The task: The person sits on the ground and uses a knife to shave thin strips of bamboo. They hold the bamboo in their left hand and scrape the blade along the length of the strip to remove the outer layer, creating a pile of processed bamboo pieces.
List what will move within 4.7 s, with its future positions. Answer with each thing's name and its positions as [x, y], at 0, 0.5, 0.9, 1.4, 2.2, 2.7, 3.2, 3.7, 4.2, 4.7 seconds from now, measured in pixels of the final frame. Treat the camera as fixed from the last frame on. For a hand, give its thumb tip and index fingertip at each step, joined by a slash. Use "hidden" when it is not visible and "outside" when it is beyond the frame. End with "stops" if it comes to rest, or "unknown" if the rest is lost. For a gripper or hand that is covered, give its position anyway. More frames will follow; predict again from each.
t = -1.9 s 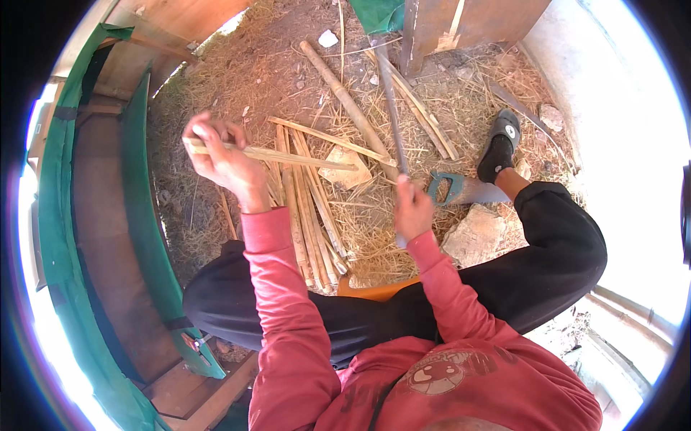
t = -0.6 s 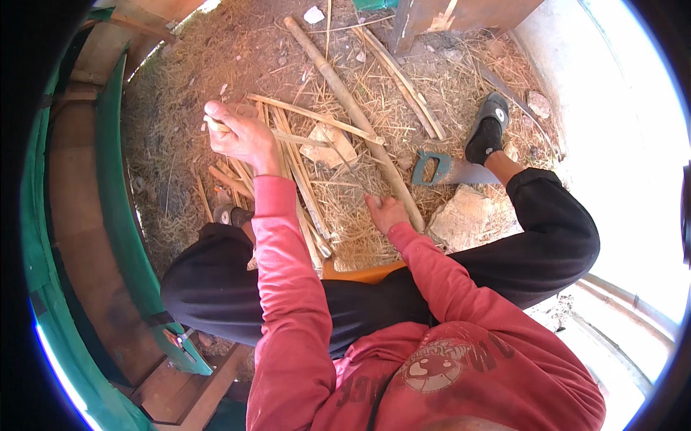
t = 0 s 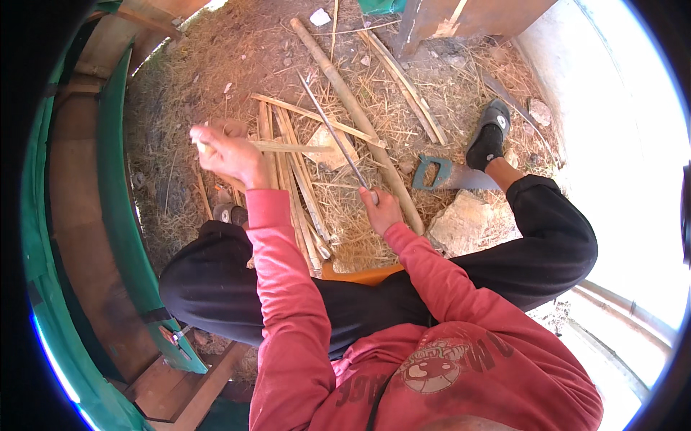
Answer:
long machete knife: [337, 140] [342, 165] [350, 158] [341, 164] [337, 159] [334, 151] [334, 149] [331, 147] [334, 150] [338, 179]
split bamboo strip: [270, 147] [259, 147] [269, 149] [258, 152] [257, 153] [253, 157] [255, 155] [254, 156] [252, 154] [248, 153]
left hand: [189, 133]/[226, 138] [182, 136]/[213, 148] [183, 146]/[216, 156] [183, 142]/[211, 155] [185, 143]/[221, 149] [182, 145]/[212, 151] [182, 140]/[211, 149] [188, 142]/[216, 157] [184, 138]/[210, 156] [185, 135]/[210, 152]

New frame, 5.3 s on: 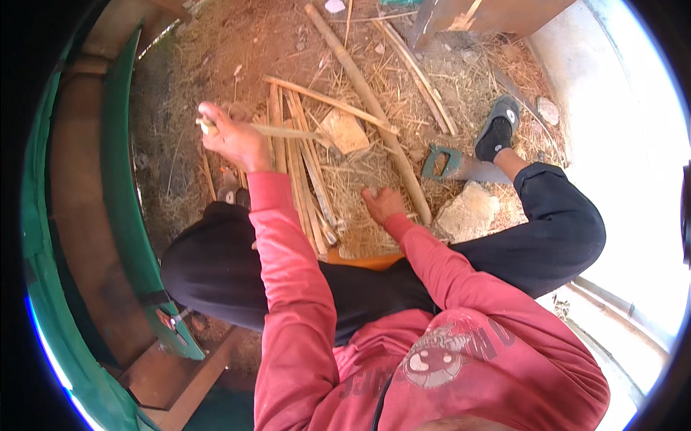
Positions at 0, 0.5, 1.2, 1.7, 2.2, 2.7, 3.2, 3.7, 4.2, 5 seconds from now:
long machete knife: [345, 164] [356, 152] [338, 121] [348, 124] [352, 151] [361, 160] [356, 150] [352, 145] [440, 80] [449, 82]
split bamboo strip: [265, 130] [269, 133] [267, 128] [284, 131] [284, 126] [281, 122] [279, 117] [256, 142] [292, 152] [277, 140]
left hand: [199, 108]/[223, 124] [201, 106]/[224, 128] [201, 115]/[226, 133] [207, 109]/[236, 132] [219, 92]/[244, 119] [216, 93]/[241, 118] [213, 84]/[231, 113] [155, 136]/[179, 151] [124, 198]/[146, 209] [130, 173]/[145, 143]
right hand: [362, 193]/[375, 199] [373, 184]/[387, 198] [360, 177]/[368, 187] [365, 175]/[374, 187] [368, 189]/[381, 196] [375, 188]/[386, 201] [368, 186]/[380, 195] [365, 175]/[371, 192] [400, 124]/[399, 127] [409, 125]/[406, 129]

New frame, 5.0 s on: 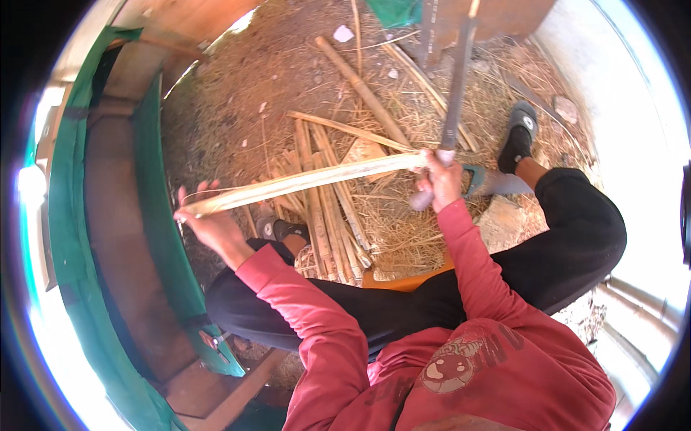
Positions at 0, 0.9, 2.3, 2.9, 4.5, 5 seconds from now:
long machete knife: [456, 102] [472, 110] [455, 111] [423, 131] [349, 197] [394, 176]
thin pale bamboo strip: [349, 129] [349, 129] [329, 157] hidden hidden hidden
greenish split bamboo strip: [432, 91] [432, 91] [431, 103] [404, 157] [301, 169] [345, 156]
left hand: [174, 216]/[183, 189] [362, 161]/[355, 138] [329, 199]/[321, 186] [407, 187]/[410, 148] [260, 164]/[261, 153] [293, 148]/[308, 138]
right hand: [423, 151]/[422, 154] [442, 148]/[440, 155] [455, 148]/[457, 155] [423, 182]/[420, 192] [398, 257]/[409, 250] [431, 252]/[443, 251]

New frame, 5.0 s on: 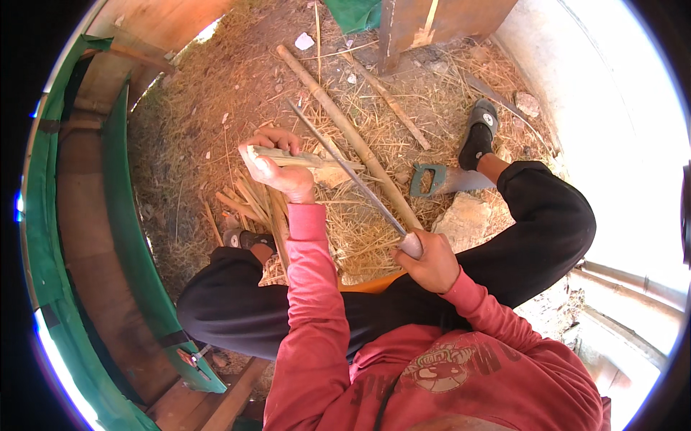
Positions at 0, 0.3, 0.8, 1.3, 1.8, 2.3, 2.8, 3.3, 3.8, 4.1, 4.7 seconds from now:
long machete knife: [354, 178] [351, 171] [358, 197] [350, 185] [375, 167] [337, 143] [302, 141] [311, 163] [332, 168] [336, 146] [326, 140]
left hand: [253, 152]/[268, 143] [255, 137]/[270, 138] [256, 150]/[264, 149] [255, 149]/[268, 144] [263, 146]/[274, 143] [263, 141]/[274, 140] [248, 147]/[257, 145] [244, 149]/[252, 148] [248, 141]/[257, 141] [240, 150]/[250, 154] [246, 146]/[257, 152]
right hand: [396, 251]/[408, 249] [388, 254]/[407, 256] [392, 245]/[405, 251] [391, 232]/[405, 245] [403, 217]/[410, 233] [381, 217]/[391, 235] [359, 230]/[370, 235] [363, 223]/[373, 226] [366, 221]/[378, 235] stops

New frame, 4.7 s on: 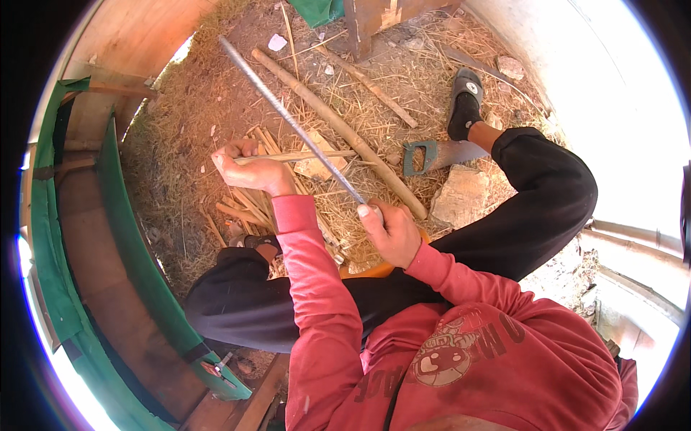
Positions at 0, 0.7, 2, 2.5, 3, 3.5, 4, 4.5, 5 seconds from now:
long machete knife: [302, 135] [285, 165] [304, 143] [370, 142] [341, 166] [321, 180] [311, 181] [295, 179] [287, 175]
greenish split bamboo strip: [292, 156] [288, 162] [286, 164] [257, 185] [245, 188] stops
left hand: [225, 155]/[237, 158] [219, 167]/[232, 167] [220, 168]/[231, 169] [169, 220]/[184, 217] [163, 228]/[181, 223] [164, 228]/[182, 226] [164, 229]/[179, 229] [162, 226]/[177, 227] [162, 220]/[177, 222]
right hand: [357, 209]/[369, 220] [348, 215]/[367, 224] [357, 212]/[370, 220] [386, 182]/[396, 205] [363, 196]/[378, 211] [345, 209]/[362, 213] [341, 209]/[356, 212] [332, 211]/[347, 215] [337, 210]/[350, 211]

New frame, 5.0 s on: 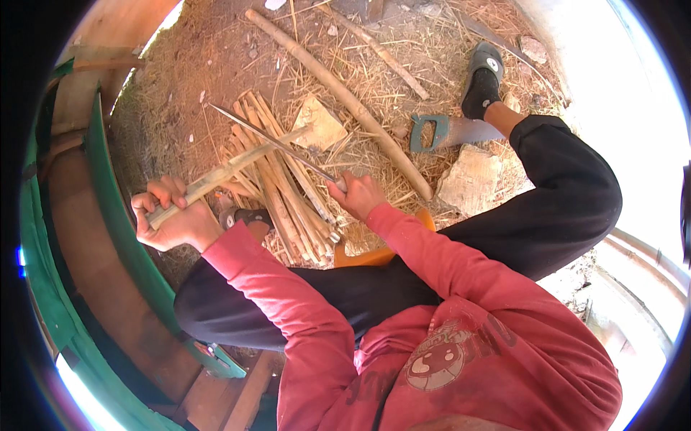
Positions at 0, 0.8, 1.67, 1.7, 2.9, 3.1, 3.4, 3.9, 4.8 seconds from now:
long machete knife: [281, 147] [357, 129] [386, 58] [388, 58] [348, 127] [357, 119] [325, 126] [324, 127] [333, 143]
greenish split bamboo strip: [229, 170] [210, 209] [332, 127] [331, 127] [308, 204] stops
split bamboo strip: [379, 50] [379, 50] [368, 42] [367, 43] [349, 134] [335, 143] [331, 203] [259, 151] [274, 135]
left hand: [137, 214]/[154, 213] [111, 222]/[122, 226] [331, 143]/[318, 132] [342, 144]/[328, 131] [354, 132]/[343, 132] [315, 140]/[306, 130] [330, 201]/[327, 168] [179, 174]/[218, 164] [199, 145]/[220, 154]
right hand: [336, 187]/[350, 188] [364, 152]/[379, 156] [409, 101]/[413, 106] [409, 103]/[412, 107] [387, 240]/[399, 242] [383, 237]/[393, 238] [339, 208]/[353, 222] [358, 203]/[380, 218] [363, 190]/[380, 203]

